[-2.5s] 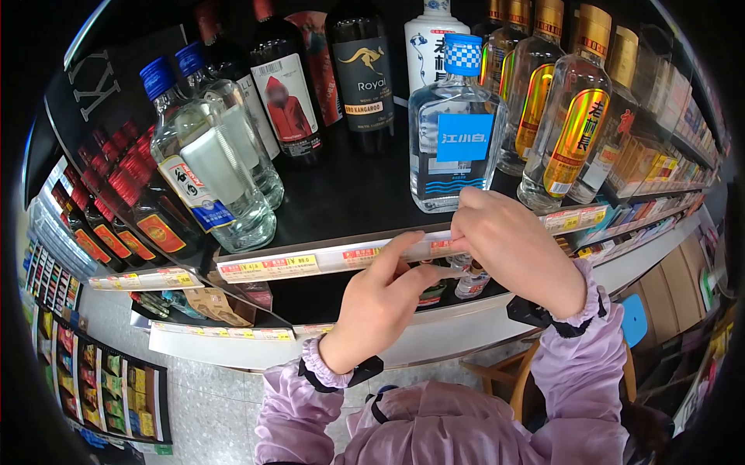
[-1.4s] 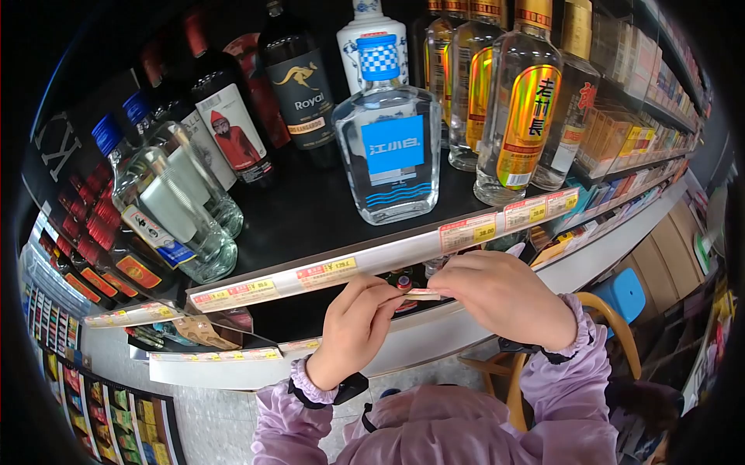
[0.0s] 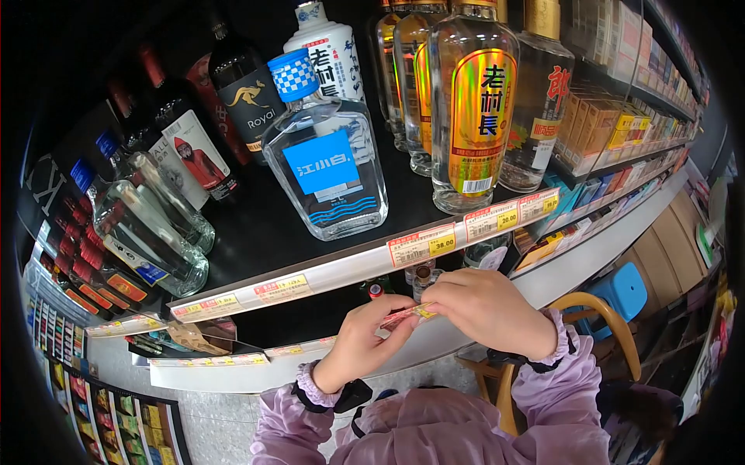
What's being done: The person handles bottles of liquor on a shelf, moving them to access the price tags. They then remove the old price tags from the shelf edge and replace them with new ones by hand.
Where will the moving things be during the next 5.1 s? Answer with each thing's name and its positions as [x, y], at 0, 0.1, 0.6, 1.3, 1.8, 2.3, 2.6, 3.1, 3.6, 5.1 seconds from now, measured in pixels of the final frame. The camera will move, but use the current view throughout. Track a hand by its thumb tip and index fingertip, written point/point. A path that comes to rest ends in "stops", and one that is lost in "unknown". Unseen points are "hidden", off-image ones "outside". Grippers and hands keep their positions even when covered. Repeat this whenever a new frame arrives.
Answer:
red and yellow paper price tag: [410, 313] [411, 311] [416, 304] [423, 299] [441, 300] [446, 300] [444, 300] [442, 303] [434, 301] [328, 351]
left hand: [413, 319]/[411, 309] [415, 318]/[414, 306] [418, 313]/[418, 299] [414, 308]/[420, 295] [425, 305]/[435, 297] [430, 305]/[438, 296] [432, 306]/[438, 297] [429, 311]/[436, 297] [421, 311]/[424, 304] [329, 358]/[331, 350]
right hand: [435, 311]/[434, 302] [436, 312]/[435, 303] [449, 298]/[447, 290] [447, 301]/[448, 284] [528, 207]/[529, 196] [511, 213]/[515, 201] [508, 208]/[514, 203] [516, 206]/[517, 193] [465, 295]/[467, 274] [344, 354]/[347, 344]

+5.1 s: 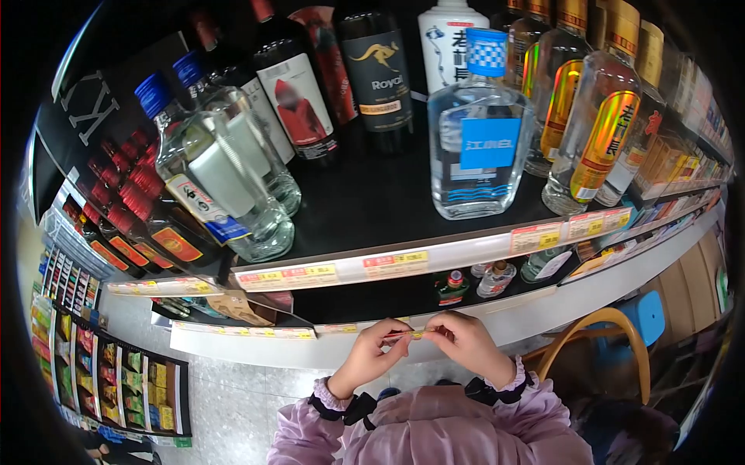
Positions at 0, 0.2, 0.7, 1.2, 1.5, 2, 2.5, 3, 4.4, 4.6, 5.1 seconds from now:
red and yellow paper price tag: [409, 334] [376, 339] [345, 351] [340, 355] [332, 358] [326, 360] [330, 361] [330, 349] [312, 355] [312, 353] [309, 359]
white price tag with red and yellow header: hidden hidden [397, 323] [397, 323] [397, 323] [396, 325] [399, 324] [342, 355] hidden hidden hidden
barcode price tag marked 20.00: [338, 329] [338, 329] [338, 329] [338, 329] [338, 329] [338, 329] [338, 329] [338, 329] [333, 327] [329, 323] [310, 356]
left hand: [408, 341]/[411, 333] [377, 347]/[380, 340] [349, 358]/[353, 348] [338, 359]/[343, 354] [330, 362]/[335, 358] [325, 364]/[331, 360] [328, 365]/[333, 361] [327, 358]/[332, 349] [307, 363]/[315, 355] stops
right hand: [426, 337]/[430, 328] [395, 342]/[398, 334] [358, 353]/[363, 347] [374, 341]/[378, 333] [392, 317]/[393, 313] [390, 320]/[393, 319] [399, 326]/[392, 319] [336, 354]/[338, 349] [346, 328]/[345, 326] [343, 328]/[340, 324] [315, 359]/[313, 352]

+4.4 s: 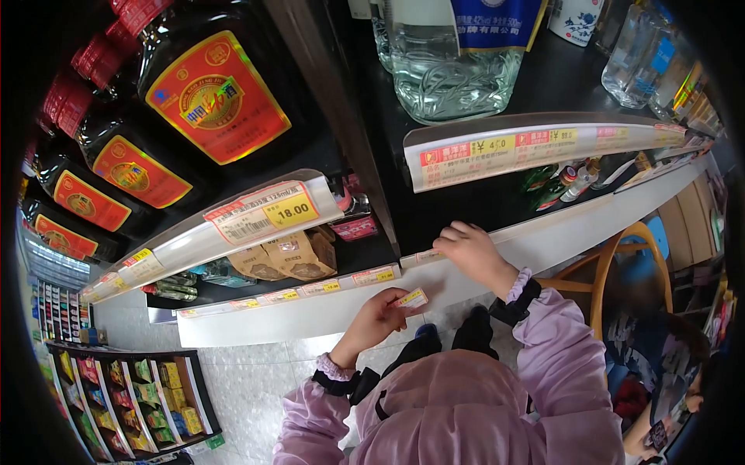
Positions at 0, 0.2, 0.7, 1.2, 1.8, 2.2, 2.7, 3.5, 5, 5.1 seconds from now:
red and yellow paper price tag: [409, 300] [409, 296] [429, 304] [436, 303] hidden hidden hidden hidden hidden hidden
white price tag with red and yellow header: hidden hidden hidden hidden hidden hidden [508, 249] [528, 223] [556, 232] [556, 231]
barcode price tag marked 20.00: [428, 256] [429, 250] [442, 298] [446, 303] [469, 288] [493, 284] [515, 270] [511, 253] [551, 226] [560, 230]
left hand: [406, 313]/[413, 299] [405, 310]/[414, 295] [427, 314]/[442, 296] [452, 318]/[462, 296] [464, 304]/[475, 284] [484, 297]/[492, 249] [518, 280]/[519, 243] [517, 258]/[519, 246] [560, 230]/[563, 226] [566, 232]/[571, 223]
right hand: [445, 252]/[443, 250] [449, 253]/[443, 248] [461, 298]/[458, 288] [478, 314]/[466, 303] [516, 276]/[515, 251] [515, 275]/[502, 271] [536, 255]/[531, 251] [567, 217]/[559, 208] [587, 226]/[583, 222] [586, 224]/[582, 220]

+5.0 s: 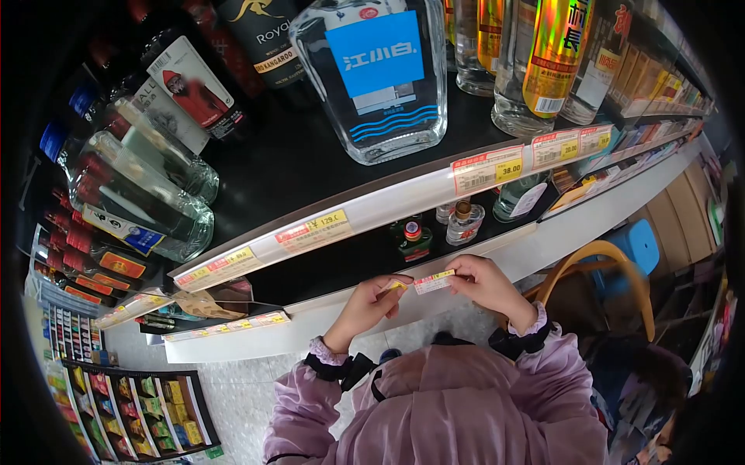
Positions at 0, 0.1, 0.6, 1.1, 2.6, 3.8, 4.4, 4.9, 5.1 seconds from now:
white price tag with red and yellow header: [434, 281] [436, 279] [433, 274] [425, 261] [419, 261] [417, 265] [412, 269] hidden hidden
barcode price tag marked 20.00: [393, 285] [402, 289] [408, 292] hidden hidden hidden hidden [391, 284] [389, 289]
left hand: [401, 290]/[411, 283] [407, 292]/[419, 281] [408, 297]/[420, 281] [406, 287]/[414, 269] [394, 291]/[406, 264] [392, 294]/[405, 269] [394, 292]/[405, 269] [394, 287]/[393, 262] [395, 297]/[397, 267]
right hand: [448, 281]/[445, 276] [449, 278]/[446, 273] [443, 277]/[440, 271] [436, 259]/[438, 257] [432, 262]/[436, 261] [436, 265]/[434, 261] [429, 269]/[427, 265] [412, 278]/[413, 270] [400, 288]/[403, 283]

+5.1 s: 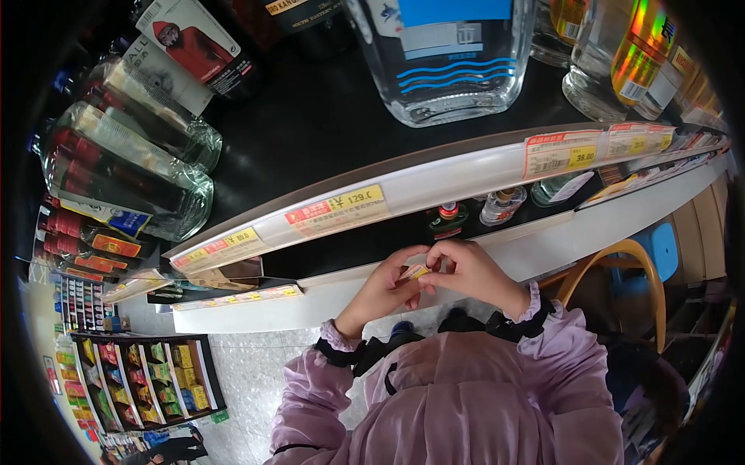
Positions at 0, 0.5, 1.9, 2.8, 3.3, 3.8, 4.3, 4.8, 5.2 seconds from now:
red and yellow paper price tag: hidden hidden hidden hidden [286, 296] [175, 293] [135, 248] [145, 241] [144, 242]
barcode price tag marked 20.00: [416, 272] [383, 282] [316, 294] [306, 305] [326, 310] [242, 318] [166, 261] [178, 254] [177, 253]
left hand: [422, 282]/[426, 247] [381, 298]/[390, 260] [307, 305]/[318, 292] [297, 311]/[309, 296] [285, 304]/[301, 286] [197, 318]/[198, 310] [157, 270]/[151, 263] [163, 258]/[158, 254] [162, 262]/[155, 255]
right hand: [428, 272]/[432, 266] [390, 278]/[394, 278] [329, 299]/[326, 284] [315, 304]/[319, 297] [339, 307]/[345, 298] [261, 316]/[266, 303] [182, 261]/[177, 254] [194, 241]/[179, 232] [189, 239]/[180, 229]

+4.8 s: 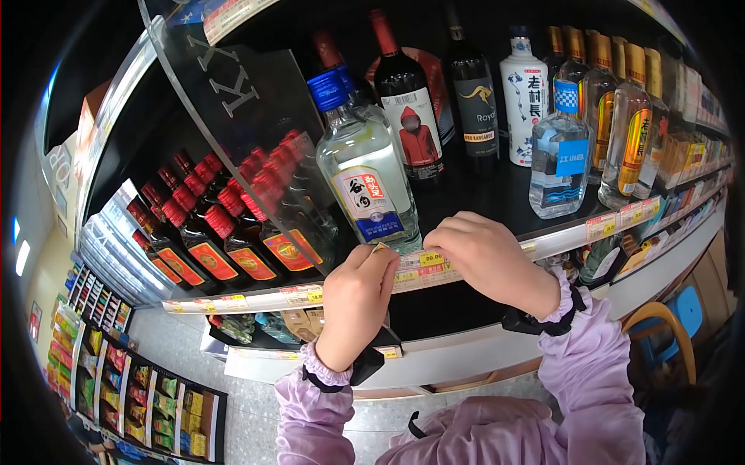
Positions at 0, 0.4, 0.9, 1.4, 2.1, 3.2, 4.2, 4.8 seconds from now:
red and yellow paper price tag: [380, 248] [377, 248] [379, 251] [375, 250] [428, 241] [390, 242] [365, 253] [366, 251]
barcode price tag marked 20.00: [420, 260] [416, 261] [414, 261] [414, 264] [460, 253] [430, 257] [405, 260] [404, 260]
left hand: [394, 264]/[391, 260] [387, 267]/[388, 259] [386, 272]/[388, 262] [382, 275]/[386, 261] [434, 257]/[432, 251] [393, 269]/[403, 248] [366, 281]/[377, 257] [366, 279]/[376, 256]
right hand: [445, 252]/[434, 245] [436, 252]/[429, 245] [437, 257]/[436, 252] [436, 250]/[436, 243] [481, 236]/[483, 232] [457, 245]/[457, 239] [464, 284]/[460, 263] [464, 276]/[460, 261]

